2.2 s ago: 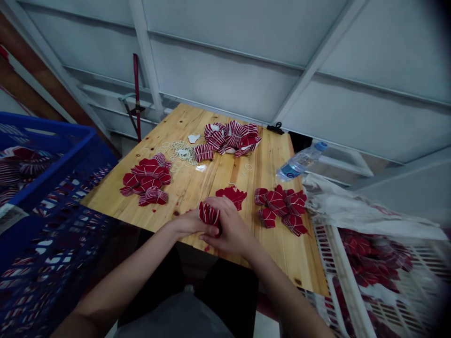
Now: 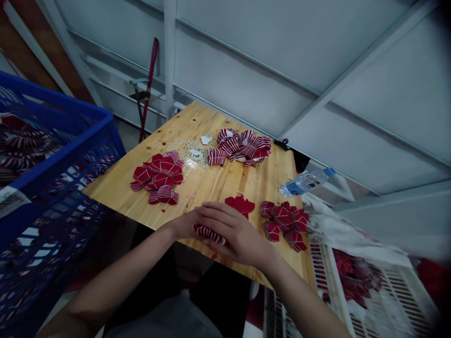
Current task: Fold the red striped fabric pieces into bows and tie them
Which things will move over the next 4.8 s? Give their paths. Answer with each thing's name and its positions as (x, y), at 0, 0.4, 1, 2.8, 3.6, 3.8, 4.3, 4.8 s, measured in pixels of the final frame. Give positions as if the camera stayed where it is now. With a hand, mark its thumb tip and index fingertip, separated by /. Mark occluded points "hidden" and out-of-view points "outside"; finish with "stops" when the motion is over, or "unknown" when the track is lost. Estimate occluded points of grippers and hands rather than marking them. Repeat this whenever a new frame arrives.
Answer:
red striped fabric stack: (209, 234) (221, 244) (219, 227) (229, 220) (234, 233) (232, 235) (222, 229) (216, 230)
white rubber band: hidden hidden hidden (250, 212) (237, 235) (235, 237) hidden hidden
right hand: (205, 241)/(192, 221) (213, 270)/(207, 228) (230, 233)/(217, 218) (258, 196)/(248, 200) (238, 240)/(237, 226) (240, 242)/(238, 229) (247, 238)/(246, 232) (241, 226)/(235, 221)

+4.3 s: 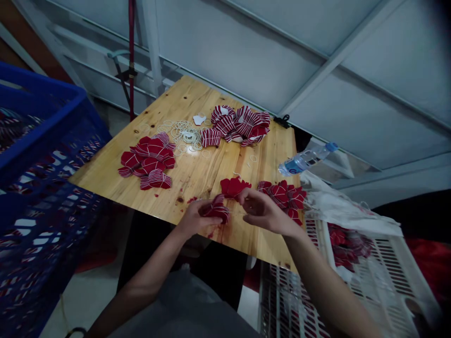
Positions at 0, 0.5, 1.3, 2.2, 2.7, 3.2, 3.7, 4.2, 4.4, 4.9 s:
red striped fabric stack: (216, 210) (209, 211) (212, 219) (219, 219) (218, 221) (212, 236) (213, 240) (211, 240) (209, 243) (217, 239)
white rubber band: hidden hidden (224, 225) (217, 218) (220, 218) (223, 218) (226, 218) (234, 216) (227, 216) hidden
left hand: (224, 223)/(223, 206) (216, 223)/(215, 207) (213, 224)/(218, 211) (215, 224)/(219, 197) (208, 231)/(227, 198) (212, 247)/(223, 232) (212, 251)/(221, 231) (212, 257)/(220, 220) (204, 248)/(218, 219) (197, 240)/(216, 221)
right hand: (240, 218)/(239, 212) (235, 206)/(229, 202) (233, 224)/(238, 229) (218, 226)/(219, 217) (213, 227)/(215, 213) (228, 234)/(241, 236) (230, 209)/(241, 216) (250, 209)/(248, 220) (250, 212)/(243, 221) (239, 221)/(232, 223)

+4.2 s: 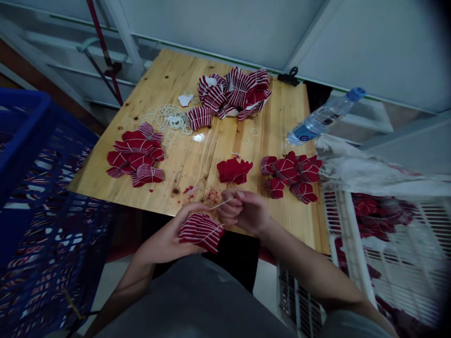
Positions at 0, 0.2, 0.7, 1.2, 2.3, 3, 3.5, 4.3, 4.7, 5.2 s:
red striped fabric stack: (201, 232) (198, 236) (207, 230) (206, 236) (180, 231) (186, 216) (169, 212) (188, 215) (184, 217) (197, 210)
white rubber band: (220, 205) (210, 206) hidden hidden (206, 216) (218, 205) (203, 207) (191, 212) (184, 220) hidden
left hand: (204, 249)/(208, 210) (195, 240)/(203, 210) (191, 232)/(209, 210) (189, 229)/(209, 204) (166, 226)/(184, 222) (176, 205)/(189, 203) (167, 202)/(182, 210) (186, 220)/(189, 204) (180, 230)/(183, 207) (189, 210)/(189, 195)
right hand: (236, 195)/(240, 206) (235, 199)/(230, 209) (223, 210)/(218, 213) (215, 204)/(198, 210) (225, 207)/(236, 219) (211, 204)/(213, 185) (190, 224)/(188, 189) (195, 220)/(189, 207) (200, 223)/(190, 206) (218, 214)/(221, 198)

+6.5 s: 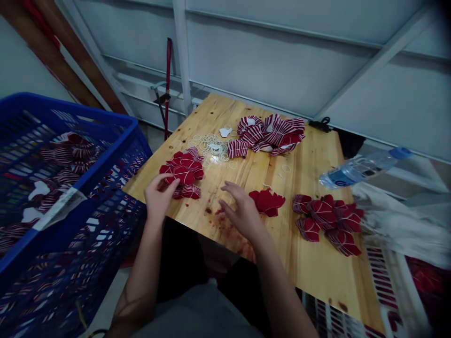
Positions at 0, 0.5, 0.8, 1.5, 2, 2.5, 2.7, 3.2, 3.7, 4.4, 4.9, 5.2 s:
red striped fabric stack: (267, 202) (267, 202) (264, 201) (273, 204) (320, 199) (332, 198) (299, 203) (243, 214) (232, 213) (237, 211) (242, 224) (242, 218)
left hand: (180, 180)/(175, 176) (244, 201)/(238, 191) (256, 208)/(260, 191) (266, 198)/(266, 194) (280, 201)/(278, 203) (292, 206)/(289, 207) (288, 208)/(278, 201) (251, 212)/(250, 206) (235, 214)/(237, 201) (246, 229)/(249, 206) (244, 230)/(248, 220) (251, 231)/(254, 217)
right hand: (221, 201)/(219, 190) (278, 220)/(276, 186) (272, 213)/(263, 188) (274, 212)/(272, 198) (311, 211)/(315, 184) (311, 211)/(319, 184) (290, 214)/(298, 189) (235, 226)/(235, 202) (227, 231)/(220, 196) (233, 231)/(230, 195) (239, 235)/(228, 210) (240, 229)/(232, 199)

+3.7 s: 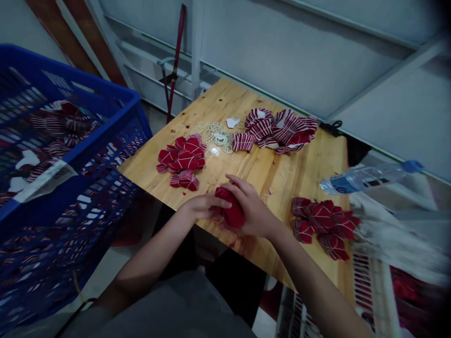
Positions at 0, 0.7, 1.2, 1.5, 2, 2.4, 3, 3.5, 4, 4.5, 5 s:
red striped fabric stack: (230, 207) (235, 205) (239, 218) (240, 213) (236, 210) (247, 212) (267, 223) (302, 230) (284, 227) (257, 218) (253, 215)
left hand: (233, 208)/(236, 195) (243, 224)/(248, 202) (240, 225)/(245, 216) (248, 227)/(251, 213) (242, 231)/(246, 215) (254, 233)/(258, 218) (266, 204)/(262, 202) (276, 213)/(270, 195) (257, 206)/(258, 196) (268, 238)/(265, 224) (262, 236)/(262, 219)
right hand: (223, 224)/(220, 188) (229, 224)/(230, 188) (234, 229)/(226, 204) (235, 223)/(231, 193) (234, 225)/(228, 194) (243, 219)/(237, 200) (256, 230)/(268, 220) (289, 237)/(321, 227) (267, 231)/(294, 210) (249, 232)/(252, 209) (247, 225)/(251, 188)

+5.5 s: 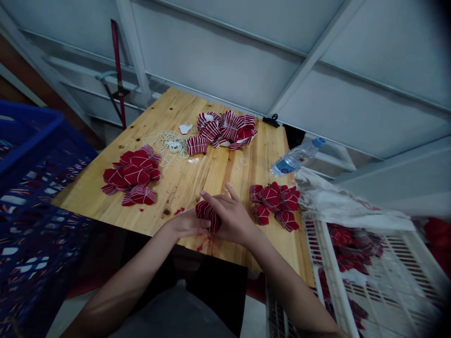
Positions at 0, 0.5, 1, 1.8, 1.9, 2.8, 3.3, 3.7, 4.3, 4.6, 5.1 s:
red striped fabric stack: (208, 214) (211, 207) (212, 215) (208, 218) (208, 218) (204, 221) (210, 219) (223, 222) (229, 204) (214, 200) (186, 199)
left hand: (212, 225)/(215, 216) (224, 229)/(222, 213) (223, 235)/(218, 214) (217, 236)/(209, 204) (216, 234)/(207, 202) (199, 246)/(215, 212) (216, 241)/(220, 217) (228, 242)/(232, 224) (230, 225)/(225, 178) (216, 210)/(209, 179) (192, 204)/(184, 185)
right hand: (207, 222)/(198, 192) (210, 233)/(213, 184) (207, 203)/(206, 184) (210, 203)/(205, 192) (211, 203)/(204, 195) (197, 210)/(197, 210) (205, 208)/(200, 195) (219, 211)/(215, 192) (236, 188)/(230, 174) (223, 184)/(219, 184) (192, 185)/(188, 184)

